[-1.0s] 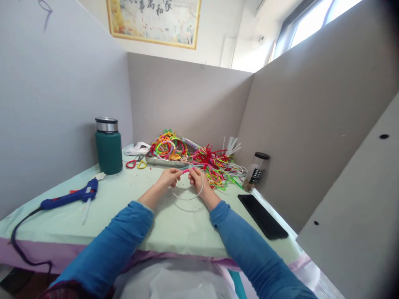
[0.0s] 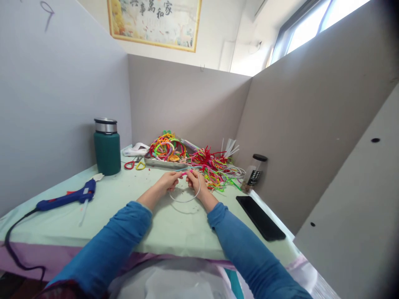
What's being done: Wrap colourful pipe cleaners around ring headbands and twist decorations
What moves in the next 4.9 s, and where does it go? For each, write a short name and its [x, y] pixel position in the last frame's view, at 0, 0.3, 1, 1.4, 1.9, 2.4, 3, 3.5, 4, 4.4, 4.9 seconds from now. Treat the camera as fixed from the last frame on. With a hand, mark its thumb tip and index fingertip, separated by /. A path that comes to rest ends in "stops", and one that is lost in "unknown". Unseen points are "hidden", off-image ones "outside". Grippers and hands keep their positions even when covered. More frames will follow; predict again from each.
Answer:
white ring headband with pink wrapping: [185, 187] [187, 187] [183, 182] [184, 186] [184, 187] [183, 189] [180, 195] stops
pale pink pipe cleaner: hidden hidden hidden hidden hidden hidden [190, 162] [180, 172] [178, 173] [174, 169] [164, 158]
right hand: [187, 171]/[188, 177] [188, 171]/[188, 176] [190, 171]/[190, 170] [219, 168]/[217, 169] [219, 173]/[218, 170] [203, 179]/[203, 179] [199, 171]/[198, 172] [189, 177]/[189, 182] [191, 170]/[191, 180] [184, 173]/[182, 179] [178, 181]/[179, 188]

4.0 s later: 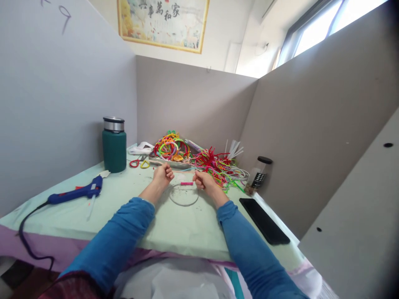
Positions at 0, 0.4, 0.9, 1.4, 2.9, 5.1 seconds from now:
pale pink pipe cleaner: [182, 173] [178, 168] [168, 157] [170, 163] [179, 173] [194, 165]
left hand: [169, 163]/[168, 166] [178, 165]/[179, 166] [179, 168]/[181, 167] [177, 169]/[179, 167] [164, 161]/[167, 161] [182, 173]/[181, 174]
right hand: [195, 170]/[194, 180] [188, 172]/[185, 179] [182, 180]/[183, 187] [179, 184]/[179, 193] [196, 179]/[194, 180] [229, 182]/[232, 183]

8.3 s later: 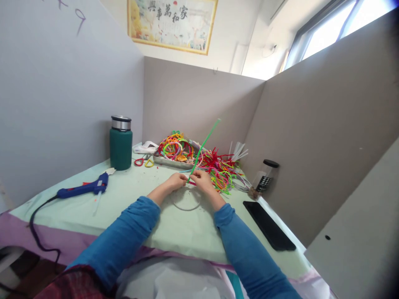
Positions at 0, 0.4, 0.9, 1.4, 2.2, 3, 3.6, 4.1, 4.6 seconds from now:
white ring headband with pink wrapping: [187, 198] [187, 198] [187, 200] [187, 201] [188, 199] [189, 194] [191, 191] [187, 181] [185, 184]
green pipe cleaner: [201, 149] [199, 153] [197, 164] [197, 158] [196, 163] [195, 164] [210, 155] [212, 171] [213, 165]
left hand: [188, 183]/[188, 184] [191, 183]/[189, 185] [191, 185]/[189, 187] [193, 186]/[188, 187] [192, 182]/[192, 183] [193, 178]/[195, 177] [193, 174]/[192, 175] [189, 170]/[187, 171] [185, 175]/[184, 175]
right hand: [191, 177]/[192, 180] [192, 178]/[192, 181] [193, 179]/[194, 182] [193, 179]/[195, 181] [194, 178]/[197, 180] [193, 176]/[193, 179] [197, 172]/[200, 173] [197, 171]/[196, 175] [201, 169]/[198, 177]

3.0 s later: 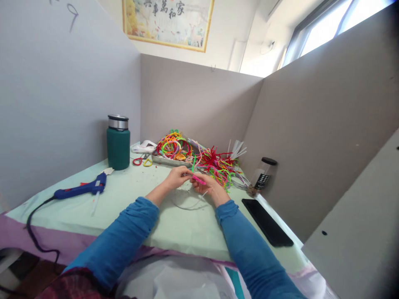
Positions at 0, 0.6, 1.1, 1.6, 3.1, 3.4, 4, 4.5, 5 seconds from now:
white ring headband with pink wrapping: [188, 193] [190, 190] [185, 180] [184, 182] [182, 187] [183, 188] [183, 189] [183, 191] [185, 194]
green pipe cleaner: [194, 163] [209, 153] [211, 170] [212, 163] [215, 190] [198, 214] [218, 171] [210, 192] [200, 156]
left hand: [192, 176]/[194, 176] [192, 173]/[191, 174] [188, 168]/[185, 169] [184, 174]/[183, 174] [183, 176]/[183, 176] [184, 175]/[183, 177] [187, 175]/[185, 177] [186, 180]/[184, 180] [188, 183]/[188, 183]
right hand: [192, 175]/[192, 178] [195, 170]/[199, 172] [196, 169]/[195, 174] [200, 168]/[197, 175] [184, 181]/[184, 182] [186, 180]/[181, 178] [187, 175]/[188, 178] [182, 181]/[182, 182] [187, 173]/[188, 179]

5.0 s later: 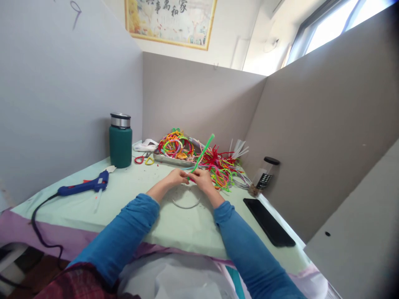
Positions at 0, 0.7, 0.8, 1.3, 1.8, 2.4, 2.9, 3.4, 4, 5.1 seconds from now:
green pipe cleaner: [201, 155] [167, 149] [175, 149] [169, 155] [195, 144] [188, 145] [190, 150] [191, 155] [185, 163] [189, 172]
left hand: [189, 182]/[189, 182] [186, 177]/[188, 177] [186, 177]/[187, 177] [187, 175]/[187, 176] [187, 173]/[186, 178] [188, 171]/[183, 179] [187, 171]/[183, 178] [186, 174]/[190, 172] stops

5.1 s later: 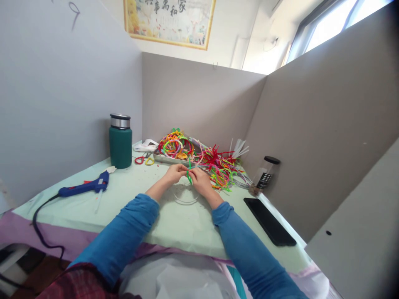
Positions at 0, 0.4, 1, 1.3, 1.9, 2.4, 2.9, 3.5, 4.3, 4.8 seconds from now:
white ring headband with pink wrapping: [186, 188] [186, 188] [185, 188] [185, 189] [186, 189] [186, 182] [185, 181] [185, 180] [186, 188] [186, 189]
right hand: [190, 173]/[187, 175] [189, 174]/[187, 176] [189, 175]/[187, 177] [189, 176]/[187, 178] [189, 175]/[188, 177] [190, 173]/[191, 173] [198, 163]/[189, 175] [200, 163]/[195, 166] [189, 175]/[189, 175] [190, 175]/[188, 175]

